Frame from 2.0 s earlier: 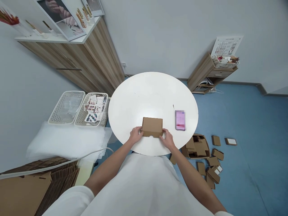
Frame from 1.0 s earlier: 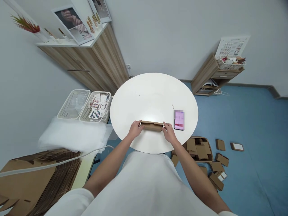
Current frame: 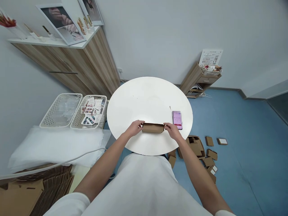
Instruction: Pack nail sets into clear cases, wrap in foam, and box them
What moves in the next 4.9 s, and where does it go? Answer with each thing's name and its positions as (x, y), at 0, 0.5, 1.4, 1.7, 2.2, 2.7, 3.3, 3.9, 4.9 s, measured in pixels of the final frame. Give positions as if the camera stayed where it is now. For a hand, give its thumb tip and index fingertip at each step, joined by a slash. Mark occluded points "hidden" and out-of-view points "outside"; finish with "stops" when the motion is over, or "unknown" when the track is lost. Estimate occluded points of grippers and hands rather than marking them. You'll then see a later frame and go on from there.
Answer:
small brown cardboard box: (153, 128) (153, 127) (153, 128) (154, 129) (154, 129) (154, 133) (154, 134) (157, 134) (233, 152)
left hand: (143, 128)/(145, 123) (143, 128)/(145, 124) (144, 125)/(144, 124) (145, 132)/(144, 127) (149, 138)/(145, 131) (149, 136)/(144, 130) (146, 134)/(143, 129) (148, 131)/(150, 131) (224, 145)/(218, 141)
right hand: (166, 127)/(163, 124) (166, 126)/(163, 122) (165, 126)/(163, 124) (165, 130)/(163, 127) (163, 133)/(164, 131) (162, 134)/(164, 131) (164, 136)/(166, 132) (165, 142)/(165, 134) unknown

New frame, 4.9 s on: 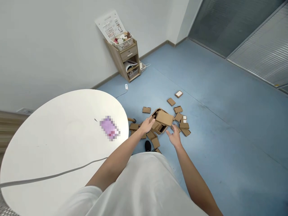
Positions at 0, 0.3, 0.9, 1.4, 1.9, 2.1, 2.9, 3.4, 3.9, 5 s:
white card of dark blue press-on nails: outside outside outside outside outside outside outside outside outside (44, 189)
left hand: (154, 120)/(152, 116) (137, 135)/(136, 130) (87, 179)/(88, 172) outside outside outside outside outside outside (28, 207)/(25, 197)

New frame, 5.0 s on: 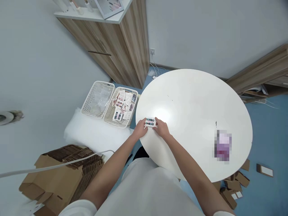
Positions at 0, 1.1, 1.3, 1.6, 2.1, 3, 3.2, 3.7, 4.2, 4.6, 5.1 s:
white card of dark blue press-on nails: (150, 122) (147, 116) (148, 116) (148, 116) (147, 115) (148, 114) stops
left hand: (146, 127)/(147, 119) (142, 115)/(146, 110) (144, 115)/(148, 111) (142, 119)/(146, 114) (142, 115)/(145, 110) (142, 118)/(144, 112) (143, 116)/(144, 112) (143, 116)/(144, 112) (140, 129)/(140, 123) (123, 131)/(122, 125) (88, 121)/(87, 115)
right hand: (154, 127)/(154, 118) (152, 127)/(154, 119) (151, 126)/(154, 120) (151, 122)/(155, 114) (152, 123)/(155, 116) (151, 119)/(154, 111) (151, 119)/(153, 111) (151, 118)/(153, 111) (152, 127)/(154, 119) (141, 130)/(139, 125) (105, 118)/(102, 114)

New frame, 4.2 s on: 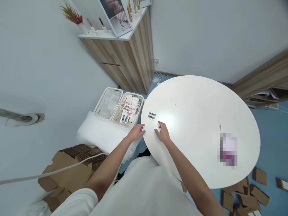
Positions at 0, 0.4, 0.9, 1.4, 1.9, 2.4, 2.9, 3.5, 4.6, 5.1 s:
clear hinged plastic case: hidden hidden hidden hidden (106, 117) (105, 115) (126, 126) (178, 156) (193, 164) (195, 161)
left hand: (145, 131)/(145, 126) (130, 132)/(129, 127) (99, 123)/(98, 118) (99, 116)/(101, 114) (101, 116)/(102, 113) (100, 115)/(97, 110) (122, 126)/(122, 119) (168, 156)/(168, 149) (190, 178)/(189, 149) (196, 175)/(196, 154)
right hand: (156, 129)/(158, 121) (146, 131)/(144, 127) (114, 120)/(111, 117) (106, 118)/(106, 114) (107, 118)/(108, 114) (107, 114)/(109, 109) (128, 125)/(134, 122) (183, 165)/(185, 157) (196, 177)/(199, 165) (197, 174)/(198, 163)

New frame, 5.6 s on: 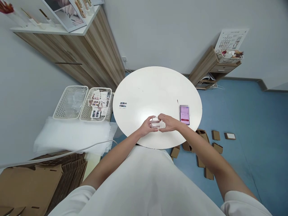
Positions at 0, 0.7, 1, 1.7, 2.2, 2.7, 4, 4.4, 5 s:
left hand: (158, 131)/(156, 117) (155, 126)/(155, 125) (155, 128)/(155, 127) (152, 122)/(154, 122) (151, 120)/(149, 115) (152, 126)/(152, 120) (145, 132)/(146, 126) (119, 113)/(119, 108) (120, 109)/(121, 102)
right hand: (161, 130)/(160, 123) (166, 115)/(165, 117) (166, 111)/(164, 114) (163, 120)/(160, 117) (162, 122)/(161, 122) (160, 124)/(160, 122) (162, 130)/(166, 122) (142, 119)/(147, 111) (127, 110)/(129, 103)

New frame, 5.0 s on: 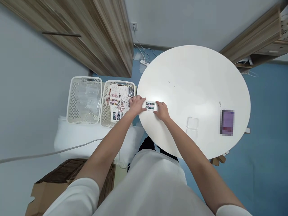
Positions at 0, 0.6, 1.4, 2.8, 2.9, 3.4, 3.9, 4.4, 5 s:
white card of dark blue press-on nails: (150, 106) (150, 106) (162, 112) (192, 136) (192, 135) (192, 134) (193, 134) (193, 135) (199, 139)
clear hinged plastic case: (192, 130) (192, 130) (192, 130) (192, 130) (192, 130) (192, 130) (193, 129) (194, 131) (200, 134)
left hand: (147, 110)/(147, 101) (147, 109)/(147, 102) (157, 117)/(159, 106) (188, 141)/(189, 131) (187, 141)/(188, 130) (187, 139)/(189, 129) (188, 140)/(186, 129) (190, 140)/(191, 138) (196, 141)/(191, 134)
right hand: (155, 112)/(156, 102) (154, 111)/(155, 101) (166, 118)/(167, 105) (195, 141)/(196, 131) (194, 140)/(195, 130) (194, 139)/(195, 129) (196, 141)/(198, 130) (198, 139)/(195, 130) (206, 143)/(204, 134)

